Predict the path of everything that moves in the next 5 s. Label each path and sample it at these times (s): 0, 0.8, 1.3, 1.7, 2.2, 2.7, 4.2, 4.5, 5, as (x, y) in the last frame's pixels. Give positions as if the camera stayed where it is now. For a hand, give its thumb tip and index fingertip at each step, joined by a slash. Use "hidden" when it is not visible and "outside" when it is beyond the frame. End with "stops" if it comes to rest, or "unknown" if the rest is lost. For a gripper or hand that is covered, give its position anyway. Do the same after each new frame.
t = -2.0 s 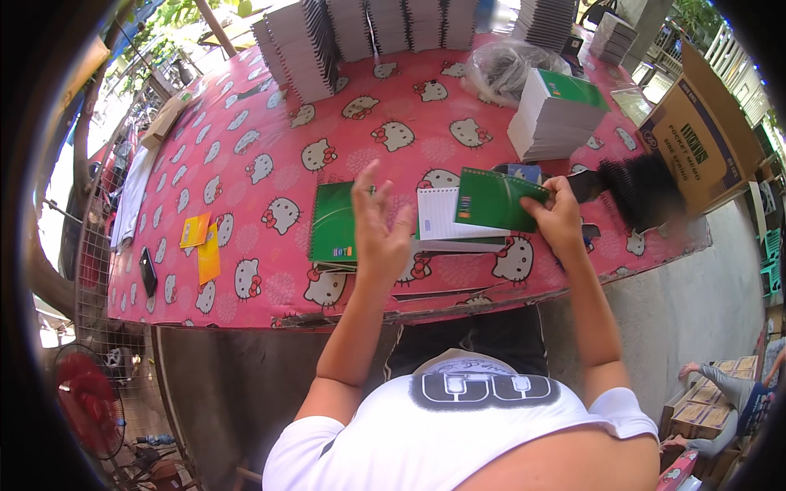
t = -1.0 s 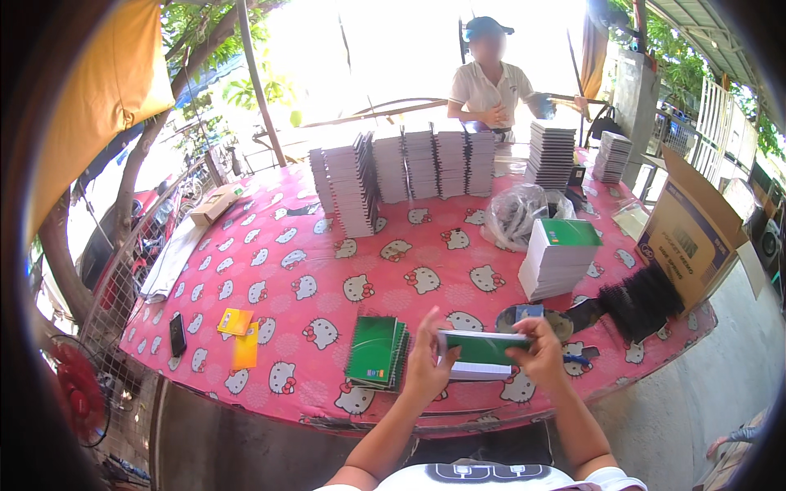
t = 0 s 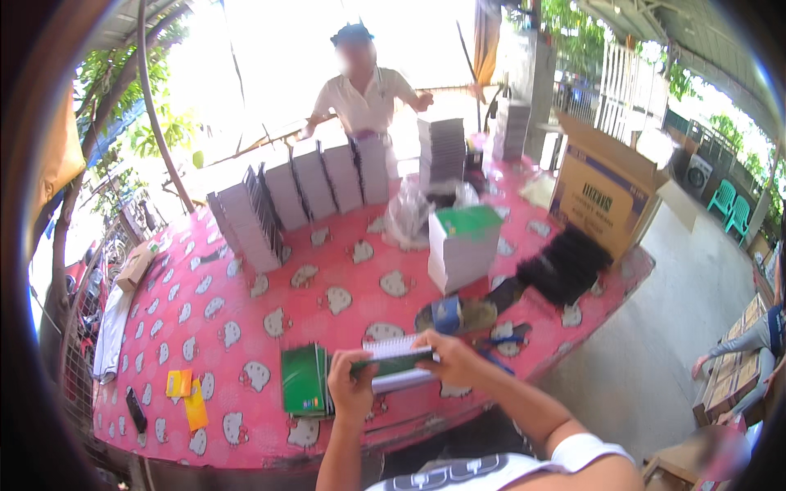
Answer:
green pocket notebook: (393, 362) (385, 365) (372, 360) (392, 358) (401, 351) (402, 354) (404, 356) (401, 355) (398, 358)
black spiral coil: hidden hidden hidden hidden hidden (496, 295) (433, 343) (426, 345) (419, 349)
left hand: (373, 366)/(367, 357) (359, 368)/(349, 353) (352, 363)/(344, 356) (388, 360)/(372, 341) (411, 347)/(406, 346) (410, 348)/(404, 343) (411, 352)/(404, 349) (413, 352)/(406, 349) (411, 357)/(407, 355)
right hand: (417, 364)/(415, 347) (419, 355)/(423, 355) (423, 346)/(433, 330) (406, 359)/(412, 346) (513, 292)/(523, 285) (497, 298)/(497, 288) (424, 350)/(430, 336) (425, 348)/(430, 336) (423, 348)/(427, 344)

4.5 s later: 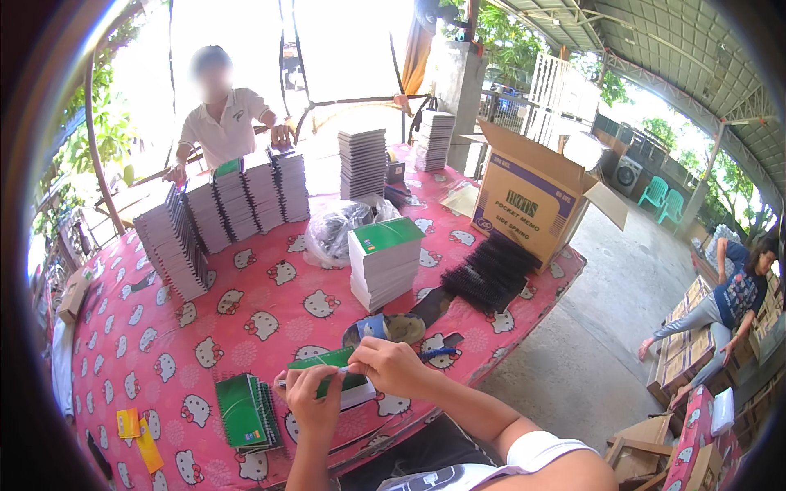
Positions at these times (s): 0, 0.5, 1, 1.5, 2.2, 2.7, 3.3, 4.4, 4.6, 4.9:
green pocket notebook: (329, 379) (326, 382) (330, 386) (334, 384) (328, 384) (326, 384) (332, 375) (337, 408) (324, 407) (348, 413)
blue-strapped slipper: (384, 330) (384, 330) (378, 330) (391, 338) (332, 340) (318, 336) (441, 290) (440, 312) stops
black spiral coil: (351, 367) (346, 371) (364, 375) (364, 373) (348, 371) (326, 375) (326, 353) hidden hidden hidden
left hand: (340, 376)/(332, 373) (339, 381)/(334, 379) (345, 386)/(331, 371) (343, 384)/(330, 372) (302, 382)/(286, 363) (279, 376)/(281, 367) (291, 376)/(284, 366) (336, 413)/(328, 400) (331, 412)/(320, 415) (354, 421)/(347, 422)
right hand: (351, 371)/(355, 357) (350, 370)/(353, 366) (405, 348)/(409, 319) (387, 347)/(383, 335) (358, 337)/(344, 318) (348, 328)/(334, 312) (443, 316)/(453, 305) (339, 405)/(336, 391) (342, 408)/(333, 399) (367, 403)/(350, 398)

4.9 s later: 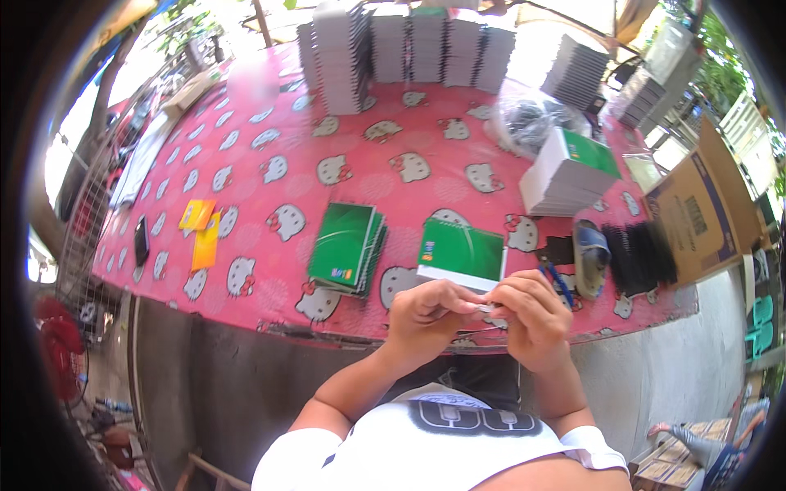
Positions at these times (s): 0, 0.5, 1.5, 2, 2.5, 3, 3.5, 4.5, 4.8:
green pocket notebook: (484, 307) (477, 306) (343, 246) stops
green pocket notebook: (462, 250) (462, 250) (462, 250) (478, 241) (486, 254) (476, 268) (487, 263) (481, 262) (480, 261)
black spiral coil: hidden hidden hidden hidden hidden hidden (609, 245) (524, 264) (517, 258)
left hand: (469, 315)/(466, 314) (466, 311)/(457, 309) (340, 222)/(346, 191) (350, 251)/(351, 225) (426, 251)/(431, 236) (435, 260)/(446, 224) (475, 248)/(476, 241) (490, 257)/(482, 245) (486, 258)/(481, 243)
right hand: (500, 305)/(494, 291) (494, 307)/(492, 292) (418, 286)/(412, 273) (426, 270)/(413, 255) (504, 262)/(522, 230) (469, 269)/(481, 256) (606, 243)/(616, 239) (515, 270)/(517, 260) (509, 257)/(515, 248)

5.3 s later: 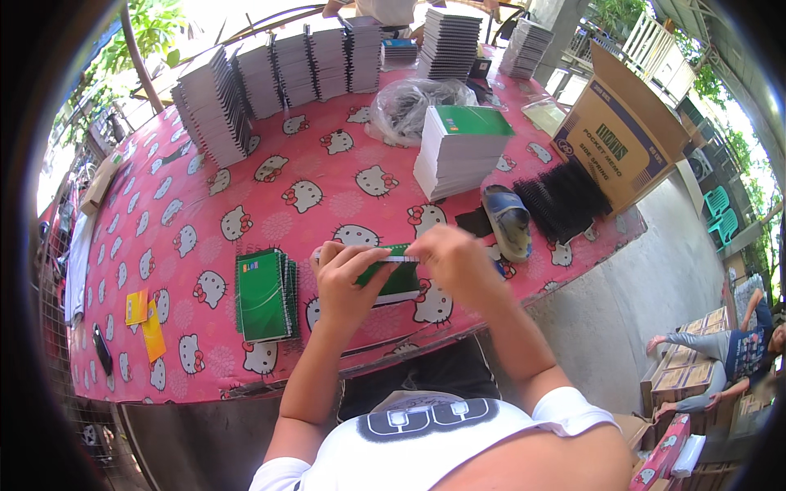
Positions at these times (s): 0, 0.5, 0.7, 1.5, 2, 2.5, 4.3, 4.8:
green pocket notebook: (387, 273) (390, 271) (389, 272) (383, 266) (376, 261) (370, 264) (254, 284) (254, 284)
green pocket notebook: (395, 249) (395, 249) (395, 249) (395, 249) (395, 249) (395, 249) (366, 280) (385, 264)
blue-strapped slipper: (507, 222) (516, 221) (499, 214) (393, 211) (401, 217) stops
blue-handled cutting pliers: (499, 265) (499, 265) (499, 265) (499, 265) (499, 265) (451, 298) (470, 272) (470, 272)
black spiral coil: (415, 259) (436, 266) (435, 265) (382, 252) (373, 242) (388, 262) (234, 287) (234, 287)
left hand: (392, 267)/(385, 253) (397, 270)/(383, 256) (398, 270)/(382, 239) (352, 254)/(339, 228) (347, 256)/(332, 244) (383, 296)/(372, 287) (310, 294)/(308, 279) (350, 260)/(328, 226)
right hand: (416, 254)/(418, 251) (494, 233)/(502, 213) (462, 234)/(462, 215) (423, 221)/(419, 204) (443, 233)/(454, 202) (445, 311)/(443, 282) (355, 286)/(344, 284) (399, 267)/(399, 235)

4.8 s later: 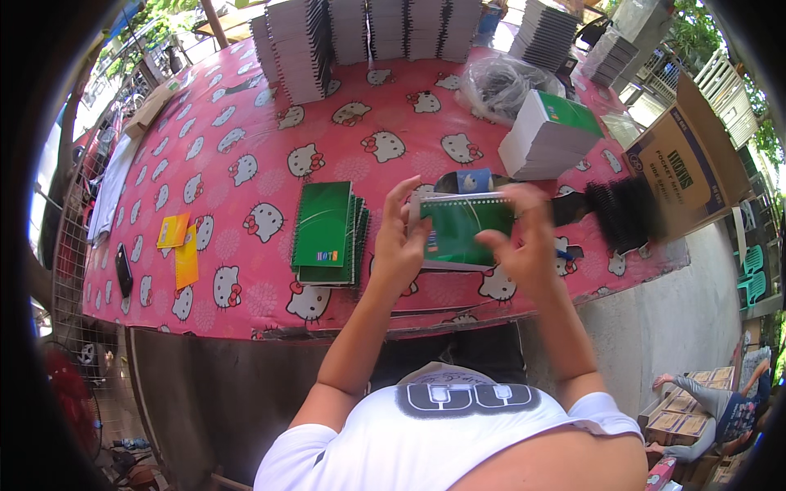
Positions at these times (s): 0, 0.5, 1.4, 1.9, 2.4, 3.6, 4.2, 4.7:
green pocket notebook: (467, 230) (453, 241) (457, 239) (463, 242) (463, 241) (464, 241) (468, 237) (471, 238)
blue-strapped slipper: (473, 184) (473, 184) (473, 184) (473, 184) (473, 184) (476, 182) (473, 181) (510, 207)
black spiral coil: hidden hidden (600, 196) (519, 231) (504, 232) (512, 245) (515, 241) (501, 234)
left hand: (431, 218)/(415, 179) (426, 241)/(425, 204) (472, 234)/(467, 216) (473, 233)/(465, 220) (470, 234)/(464, 217) (480, 241)/(475, 220) (478, 238)/(469, 220) (468, 230)/(461, 203)
right hand: (480, 235)/(491, 203) (466, 245)/(482, 229) (598, 201)/(603, 194) (511, 233)/(508, 219) (502, 235)/(498, 218) (514, 206)/(513, 184) (507, 210)/(507, 190) (525, 220)/(518, 198)

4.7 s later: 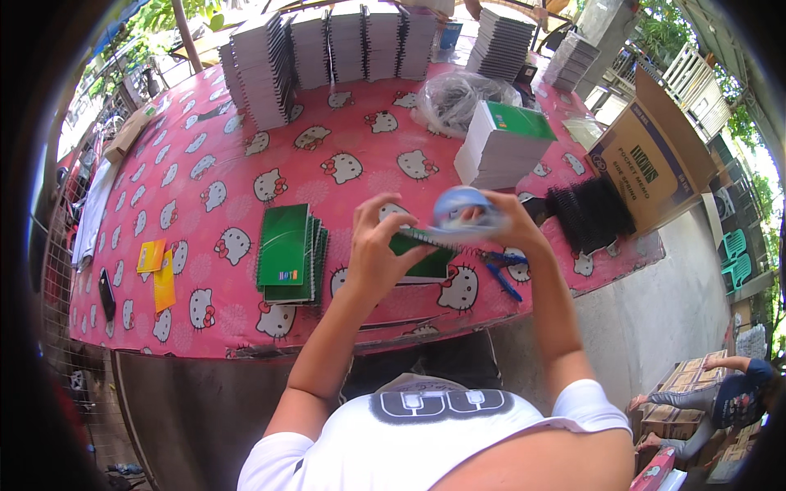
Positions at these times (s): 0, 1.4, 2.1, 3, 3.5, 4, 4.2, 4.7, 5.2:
green pocket notebook: (424, 252) (401, 251) (402, 254) (297, 259) (287, 257) stops
green pocket notebook: (430, 266) (430, 266) (430, 266) (430, 266) (413, 249) (411, 245) (415, 240) (404, 252) (397, 251)
blue-handled cutting pliers: (501, 268) (467, 301) (448, 304) (505, 272) stops
black spiral coil: (452, 245) (422, 256) (422, 258) (356, 256) (309, 254) stops
left hand: (421, 245)/(410, 219) (411, 285)/(408, 273) (418, 286)/(408, 278) (325, 237)/(304, 199) (346, 270)/(346, 248) (365, 234)/(368, 230) (374, 236)/(377, 225) (378, 255)/(374, 237) (378, 238)/(370, 224)
right hand: (480, 230)/(471, 209) (464, 312)/(468, 285) (442, 314)/(445, 285) (377, 282)/(362, 268) (378, 275)/(369, 269) (400, 263)/(386, 250) (403, 267)/(387, 258) (404, 256)/(397, 243) (410, 270)/(403, 253)

